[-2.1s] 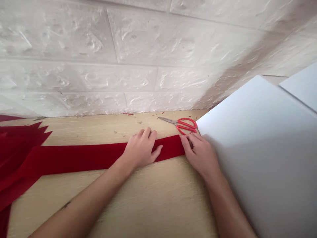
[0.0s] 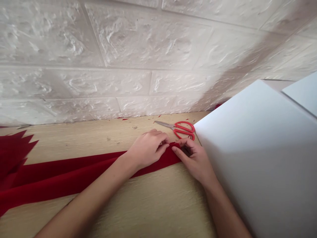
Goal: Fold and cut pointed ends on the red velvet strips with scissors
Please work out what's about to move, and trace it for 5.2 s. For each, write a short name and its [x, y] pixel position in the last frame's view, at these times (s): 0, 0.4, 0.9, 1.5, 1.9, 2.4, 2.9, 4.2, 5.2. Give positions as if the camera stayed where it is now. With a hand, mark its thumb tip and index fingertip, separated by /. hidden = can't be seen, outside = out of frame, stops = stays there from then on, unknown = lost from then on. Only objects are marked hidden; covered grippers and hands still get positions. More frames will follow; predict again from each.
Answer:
red velvet strip: [97, 171] [96, 170] [99, 169] [94, 169] [120, 166] [115, 166] [113, 164] [120, 161] [112, 163]
left hand: [166, 144]/[166, 146] [163, 141]/[163, 144] [169, 150]/[161, 145] [167, 149]/[160, 141] [110, 154]/[102, 158] [58, 151]/[54, 162] [41, 145]/[42, 158] [128, 162]/[115, 139] [32, 159]/[32, 143]
right hand: [173, 146]/[174, 147] [178, 149]/[177, 151] [178, 148]/[176, 150] [181, 144]/[182, 145] [185, 145]/[185, 146] [181, 147]/[180, 148] [179, 147]/[179, 146] stops

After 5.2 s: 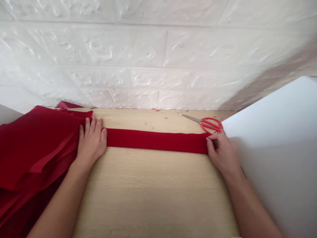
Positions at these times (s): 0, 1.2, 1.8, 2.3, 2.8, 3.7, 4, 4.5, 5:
left hand: [105, 128]/[100, 119] [207, 133]/[210, 135] [206, 129]/[211, 136] [208, 131]/[212, 138] [210, 132]/[211, 139] [208, 133]/[207, 141] [208, 134]/[206, 142] [206, 132]/[207, 139] [212, 132]/[218, 137]
right hand: [208, 139]/[209, 140] [213, 134]/[211, 134] [212, 134]/[211, 134] [212, 133]/[214, 132] [213, 133]/[212, 133] [212, 133]/[211, 131] [211, 133]/[210, 133] [221, 131]/[216, 131] [216, 136]/[208, 140]

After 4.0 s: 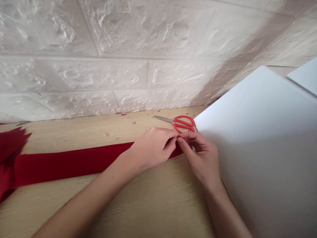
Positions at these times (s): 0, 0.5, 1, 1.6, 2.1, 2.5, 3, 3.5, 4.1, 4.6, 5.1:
red velvet strip: [103, 159] [101, 158] [104, 159] [106, 158] [107, 159] [107, 155] [110, 157] [110, 157] [109, 157] [106, 155] [105, 155]
left hand: [175, 138]/[174, 148] [173, 137]/[175, 145] [177, 138]/[185, 142] [182, 140]/[185, 145] [180, 140]/[182, 145] [177, 136]/[180, 136] [180, 135]/[181, 134] [180, 134]/[184, 137] [180, 134]/[185, 135] [176, 130]/[179, 132] [173, 127]/[172, 126]
right hand: [178, 138]/[177, 137] [188, 135]/[184, 133] [182, 141]/[177, 145] [190, 133]/[186, 137] [181, 139]/[177, 137] [188, 133]/[186, 133] [189, 133]/[187, 135] [187, 135]/[186, 136] [187, 135]/[186, 136] [184, 138]/[184, 133] [182, 139]/[181, 140]

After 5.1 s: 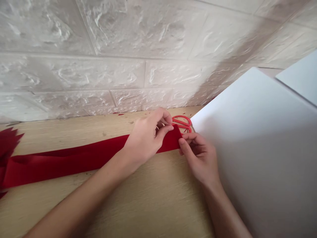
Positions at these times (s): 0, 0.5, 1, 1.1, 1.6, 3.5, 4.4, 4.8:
red velvet strip: [102, 155] [100, 160] [105, 149] [100, 146] [93, 149] [101, 147] [92, 148] [95, 148]
left hand: [170, 126]/[169, 124] [173, 136]/[174, 135] [161, 134]/[149, 140] [153, 134]/[141, 141] [143, 134]/[136, 140] [55, 132]/[38, 119] [54, 131]/[21, 123] [50, 131]/[24, 122]
right hand: [179, 138]/[178, 139] [177, 133]/[174, 143] [177, 132]/[174, 143] [171, 135]/[169, 145] [165, 136]/[166, 145] [163, 139]/[168, 144] [166, 146]/[161, 146] [166, 143]/[163, 144]

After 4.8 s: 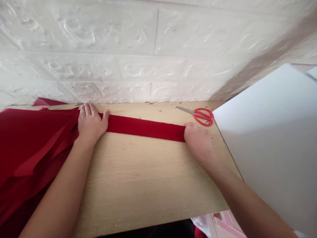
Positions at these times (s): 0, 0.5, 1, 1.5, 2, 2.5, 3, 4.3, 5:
left hand: [107, 111]/[89, 104] [141, 120]/[139, 119] [126, 116]/[123, 120] [115, 109]/[108, 113] [112, 98]/[114, 100] [158, 136]/[147, 120] [111, 115]/[95, 107] [118, 116]/[94, 106] [116, 112]/[87, 107]

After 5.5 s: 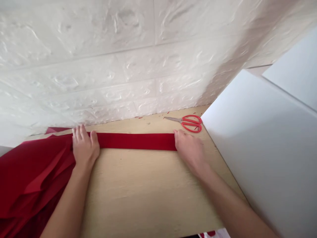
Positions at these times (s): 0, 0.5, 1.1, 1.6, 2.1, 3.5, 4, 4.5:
red velvet strip: [126, 141] [130, 138] [130, 135] stops
right hand: [175, 132]/[179, 139] [177, 129]/[181, 140] [178, 131]/[177, 132] [178, 132]/[176, 134] [177, 130]/[175, 133] [176, 130]/[177, 126] stops

